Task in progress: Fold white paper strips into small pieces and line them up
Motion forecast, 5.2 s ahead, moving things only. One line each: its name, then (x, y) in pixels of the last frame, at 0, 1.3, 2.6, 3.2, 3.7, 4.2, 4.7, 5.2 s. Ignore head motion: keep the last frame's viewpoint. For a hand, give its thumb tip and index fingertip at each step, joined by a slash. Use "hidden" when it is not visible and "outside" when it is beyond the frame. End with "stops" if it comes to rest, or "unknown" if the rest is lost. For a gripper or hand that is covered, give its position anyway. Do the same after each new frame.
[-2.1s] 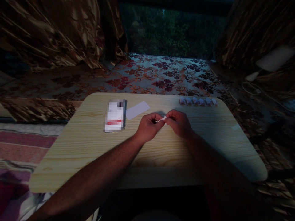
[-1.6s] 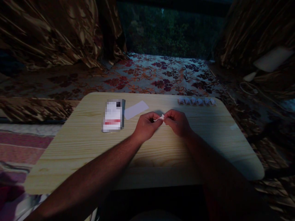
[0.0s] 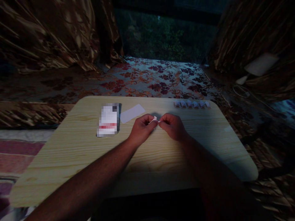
small folded white paper piece: (156, 120) (156, 125) (155, 119) (155, 119) (170, 110) (180, 111) stops
left hand: (158, 122)/(155, 124) (158, 121)/(155, 125) (154, 120)/(153, 116) (148, 116)/(152, 112) (151, 116)/(152, 111) (153, 117)/(153, 113) (155, 118)/(155, 114) (163, 131)/(167, 124)
right hand: (159, 123)/(161, 125) (160, 125)/(160, 127) (161, 122)/(161, 113) (159, 123)/(158, 117) (170, 115)/(172, 112) (179, 112)/(184, 114) (179, 112)/(183, 112) (179, 113)/(184, 112)

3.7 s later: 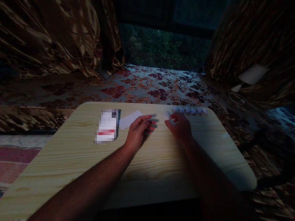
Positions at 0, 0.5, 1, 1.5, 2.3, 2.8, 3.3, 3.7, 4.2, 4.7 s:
small folded white paper piece: (169, 117) (178, 117) stops
left hand: (150, 123)/(151, 117) (152, 123)/(152, 120) (154, 125)/(154, 121) (162, 138)/(165, 130) (162, 138)/(164, 132) (161, 138)/(163, 132) (154, 131)/(155, 127) (137, 125)/(138, 123) (139, 124)/(135, 119) (139, 125)/(134, 123)
right hand: (168, 121)/(171, 118) (177, 119)/(182, 121) (178, 119)/(182, 119) (178, 120)/(183, 118) (177, 119)/(183, 118) (177, 119)/(182, 117) (164, 127)/(163, 122) (161, 130)/(161, 127) stops

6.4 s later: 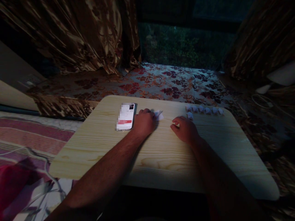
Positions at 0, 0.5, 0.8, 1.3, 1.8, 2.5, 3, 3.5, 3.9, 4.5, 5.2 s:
white paper strip: (157, 115) (158, 115) (159, 117) (150, 109) (151, 109) (165, 117) (167, 120) (169, 122) (172, 123) (168, 112) (172, 126)
left hand: (156, 117)/(154, 118) (155, 116)/(153, 117) (156, 120)/(161, 116) (154, 118)/(154, 117) (155, 116)/(154, 114) (161, 114)/(154, 102) (163, 116)/(162, 110) (165, 119)/(165, 112) (164, 115)/(166, 115) (164, 116)/(163, 115) (167, 119)/(165, 118)
right hand: (173, 125)/(173, 122) (174, 125)/(173, 123) (174, 125)/(173, 123) (174, 125)/(173, 122) (173, 125)/(173, 123) (180, 116)/(178, 124) (181, 120)/(176, 120) (177, 117)/(175, 118) (178, 118)/(177, 120) (177, 118)/(179, 120) (182, 114)/(177, 116)

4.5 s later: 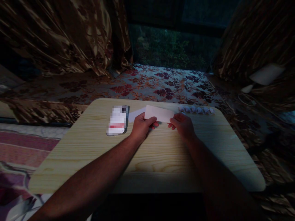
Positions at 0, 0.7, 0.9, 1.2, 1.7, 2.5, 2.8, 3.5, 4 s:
white paper strip: (159, 114) (164, 128) (164, 127) (166, 128) (165, 129) (166, 130) (162, 129) (164, 128) (165, 128)
left hand: (157, 118)/(156, 117) (160, 121)/(158, 120) (160, 120)/(157, 119) (161, 121)/(158, 120) (159, 119)/(157, 121) (161, 122)/(157, 121) (160, 121)/(158, 118) (163, 124)/(163, 116) (165, 126)/(163, 120)
right hand: (170, 119)/(172, 121) (174, 115)/(170, 117) (172, 118)/(170, 118) (168, 122)/(169, 120) (167, 123)/(165, 119) (169, 120)/(166, 120) (164, 126)/(164, 121) (165, 125)/(167, 119) (166, 124)/(168, 120)

